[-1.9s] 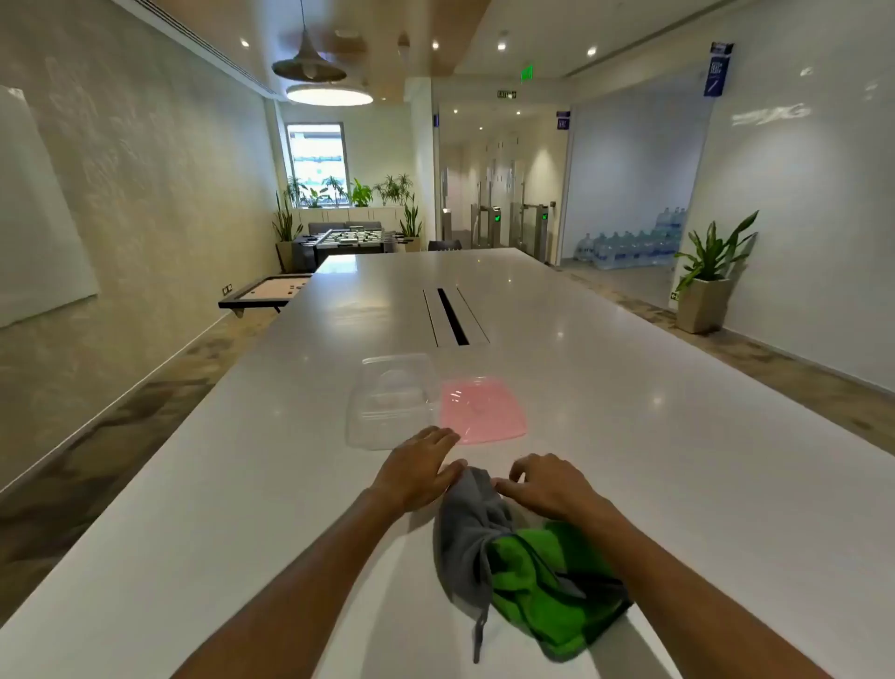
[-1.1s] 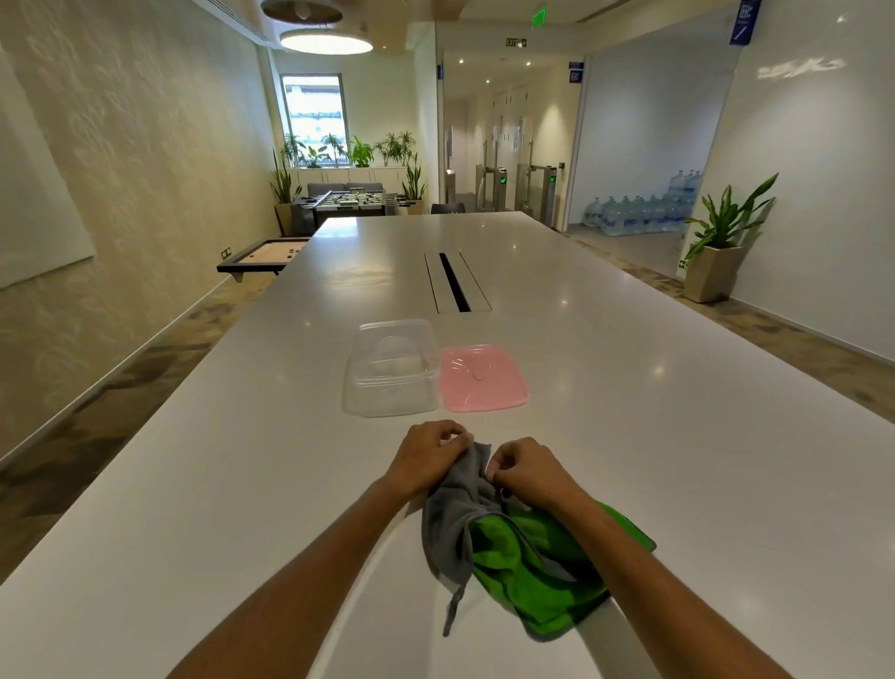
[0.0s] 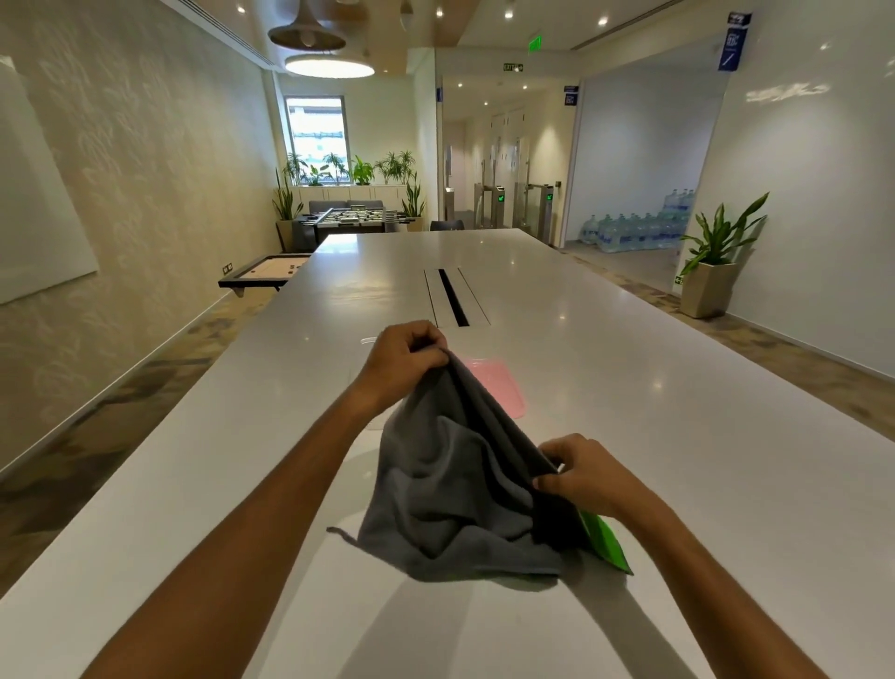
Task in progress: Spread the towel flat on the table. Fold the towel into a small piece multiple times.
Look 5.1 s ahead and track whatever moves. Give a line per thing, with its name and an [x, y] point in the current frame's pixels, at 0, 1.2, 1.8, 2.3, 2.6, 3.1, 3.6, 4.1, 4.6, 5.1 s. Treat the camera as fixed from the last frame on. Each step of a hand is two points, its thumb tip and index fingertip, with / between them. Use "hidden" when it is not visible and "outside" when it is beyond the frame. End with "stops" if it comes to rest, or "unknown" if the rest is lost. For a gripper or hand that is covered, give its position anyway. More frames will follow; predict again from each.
green and grey towel: [468, 490] [512, 555] [499, 545] [495, 547] [496, 545] [500, 545] [503, 541] [508, 557] [506, 558] [508, 565]
left hand: [444, 348]/[451, 352] [375, 413]/[379, 413] [368, 434]/[371, 435] [365, 435]/[362, 434] [393, 443]/[386, 436] [381, 446]/[383, 447] [376, 437]/[379, 438] [372, 482]/[375, 480] [369, 535]/[368, 530] [447, 480]/[454, 466]
right hand: [531, 480]/[524, 471] [581, 406]/[583, 410] [571, 422]/[564, 424] [567, 426]/[564, 417] [563, 433]/[553, 426] [573, 437]/[563, 430] [590, 440]/[582, 438] [607, 478]/[598, 479] [619, 508]/[605, 507] [485, 497]/[485, 467]

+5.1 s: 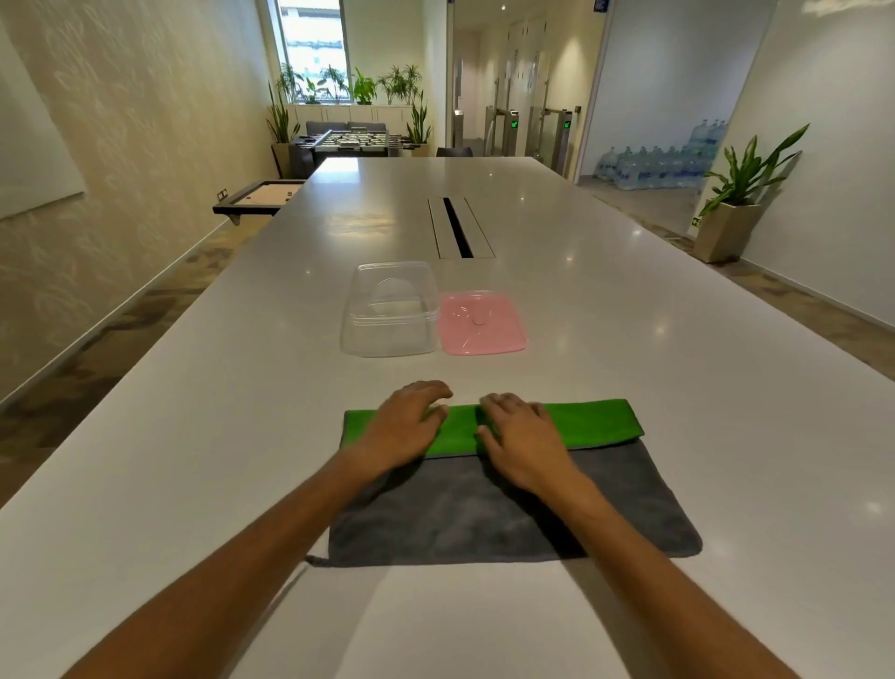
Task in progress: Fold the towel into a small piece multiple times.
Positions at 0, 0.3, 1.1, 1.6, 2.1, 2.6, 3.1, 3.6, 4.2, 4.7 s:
green and grey towel: [501, 487] [500, 486] [494, 482] [499, 481] [505, 479] [505, 482] [499, 473] [501, 471] [495, 450] [494, 446]
left hand: [444, 406]/[451, 393] [452, 429]/[451, 401] [417, 432]/[389, 393] [428, 475]/[422, 412] [462, 562]/[473, 503] [480, 553]/[476, 548] [466, 512]/[458, 518] [408, 542]/[412, 543] [366, 440]/[365, 440] [364, 429]/[364, 429]
right hand: [481, 424]/[482, 396] [467, 430]/[477, 397] [569, 419]/[600, 394] [606, 457]/[616, 422] [563, 559]/[567, 489] [527, 564]/[526, 551] [596, 535]/[577, 512] [678, 493]/[664, 480] [648, 441]/[640, 437] [641, 426]/[642, 425]

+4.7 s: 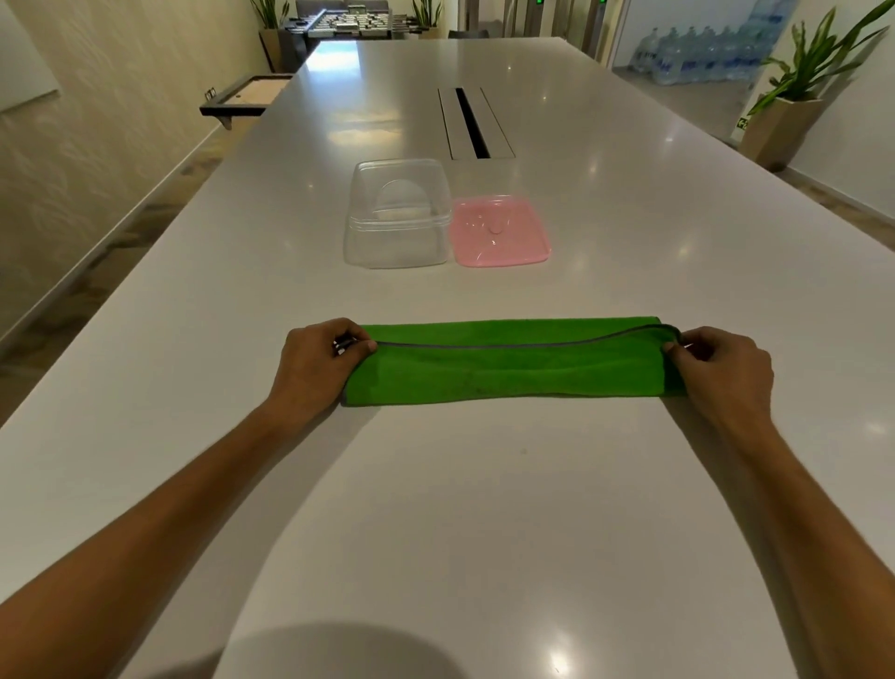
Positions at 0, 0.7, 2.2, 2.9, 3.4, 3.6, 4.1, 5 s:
green and grey towel: [510, 361] [516, 360] [512, 364] [507, 361] [502, 359] [488, 360] [476, 358] [461, 364]
left hand: [371, 343]/[371, 343] [411, 334]/[410, 324] [459, 393]/[422, 323] [510, 369]/[477, 310] [534, 376]/[501, 319] [533, 376]/[500, 319] [494, 357]/[469, 305] [413, 341]/[381, 313]
right hand: [673, 342]/[674, 341] [651, 331]/[650, 323] [608, 350]/[651, 324] [620, 336]/[648, 354] [634, 330]/[638, 279] [594, 328]/[583, 275] [510, 360]/[509, 315] [509, 346]/[507, 314]

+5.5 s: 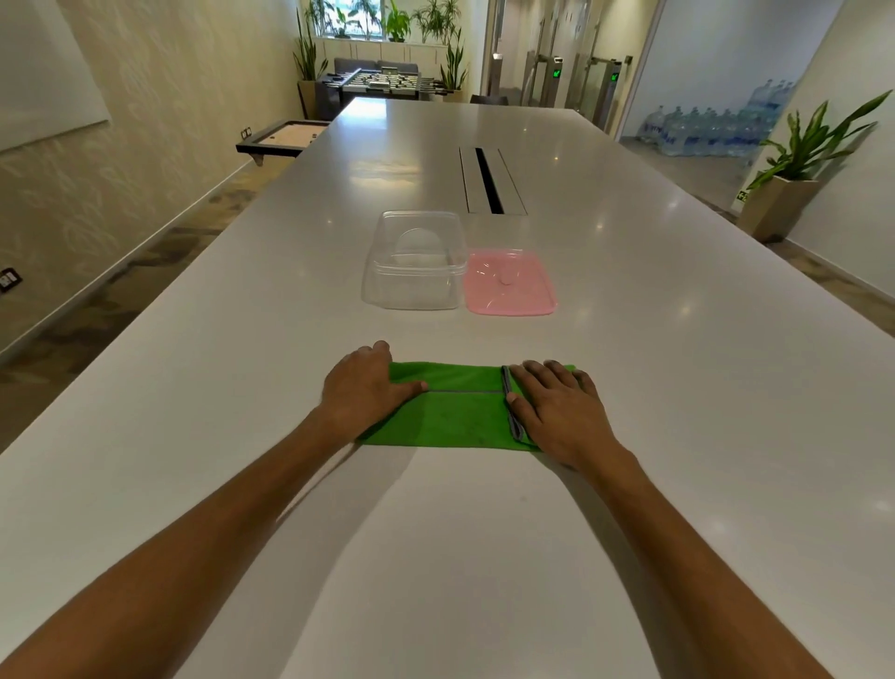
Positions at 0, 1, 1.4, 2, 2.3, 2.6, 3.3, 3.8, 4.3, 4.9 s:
green and grey towel: [468, 406] [523, 410] [515, 405] [510, 403] [511, 406] [516, 406] [525, 402] [527, 413] [505, 443] [499, 449]
left hand: [427, 381]/[386, 368] [553, 349]/[535, 338] [527, 388]/[524, 356] [485, 434]/[495, 406] [478, 453]/[489, 425] [460, 437]/[504, 388] [490, 418]/[512, 394] [470, 352]/[496, 363] [452, 379]/[447, 383] [498, 430]/[498, 388]
right hand: [514, 393]/[515, 363] [573, 390]/[559, 343] [533, 394]/[527, 360] [543, 404]/[528, 373] [541, 407]/[533, 372] [554, 426]/[539, 396] [590, 423]/[564, 397] [569, 360]/[553, 365] [551, 376]/[543, 382] [508, 422]/[502, 393]

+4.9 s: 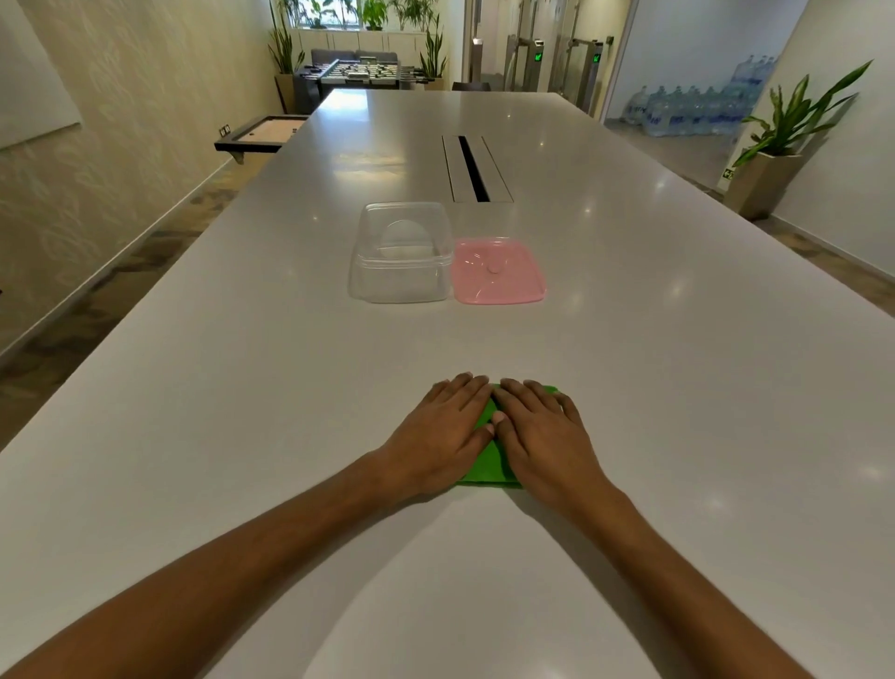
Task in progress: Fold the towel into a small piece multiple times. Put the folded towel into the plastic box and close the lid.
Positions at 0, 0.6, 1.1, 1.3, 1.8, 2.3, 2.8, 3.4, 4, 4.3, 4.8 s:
clear plastic box: [401, 252] [401, 252] [401, 252] [405, 246] [404, 247] [399, 235] [421, 243] [443, 286] [456, 303] [453, 311] [453, 311]
left hand: [490, 420]/[489, 378] [402, 289]/[386, 272] [364, 231]/[349, 234] [358, 235]/[352, 242] [368, 252]/[351, 247] [367, 239]/[341, 235] [352, 228]/[358, 220] [371, 243]/[396, 249] [385, 257]/[404, 266] [358, 247]/[368, 240] [389, 294]/[401, 295]
right hand: [500, 412]/[493, 383] [520, 346]/[529, 330] [469, 232]/[476, 230] [459, 210]/[463, 214] [441, 184]/[441, 198] [444, 168]/[435, 187] [498, 185]/[486, 196] [537, 269]/[530, 275] [541, 304]/[536, 301] [563, 313]/[566, 309] [546, 383]/[579, 360]

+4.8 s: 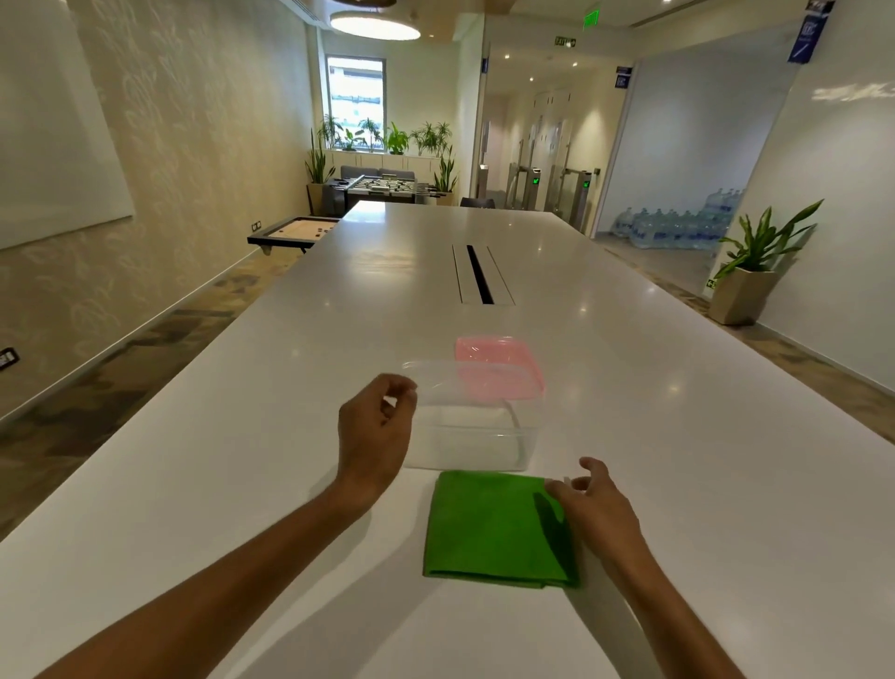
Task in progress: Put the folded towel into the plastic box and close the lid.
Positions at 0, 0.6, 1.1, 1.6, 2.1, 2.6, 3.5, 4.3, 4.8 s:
green and grey towel: [499, 528] [494, 538] [496, 488] [495, 373] [483, 392] [468, 410] [468, 434] [466, 427] [466, 427]
left hand: [408, 390]/[418, 392] [449, 525]/[440, 490] [457, 466]/[465, 432] [458, 358]/[467, 337] [451, 377]/[457, 366] [433, 396]/[436, 389] [459, 422]/[468, 411] [460, 330]/[468, 329] [466, 342]/[455, 333]
right hand: [546, 480]/[577, 458] [527, 532]/[558, 484] [539, 496]/[544, 454] [527, 369]/[544, 343] [505, 377]/[517, 356] [503, 387]/[501, 350] [477, 415]/[480, 412] [547, 369]/[535, 362] [514, 398]/[506, 384]

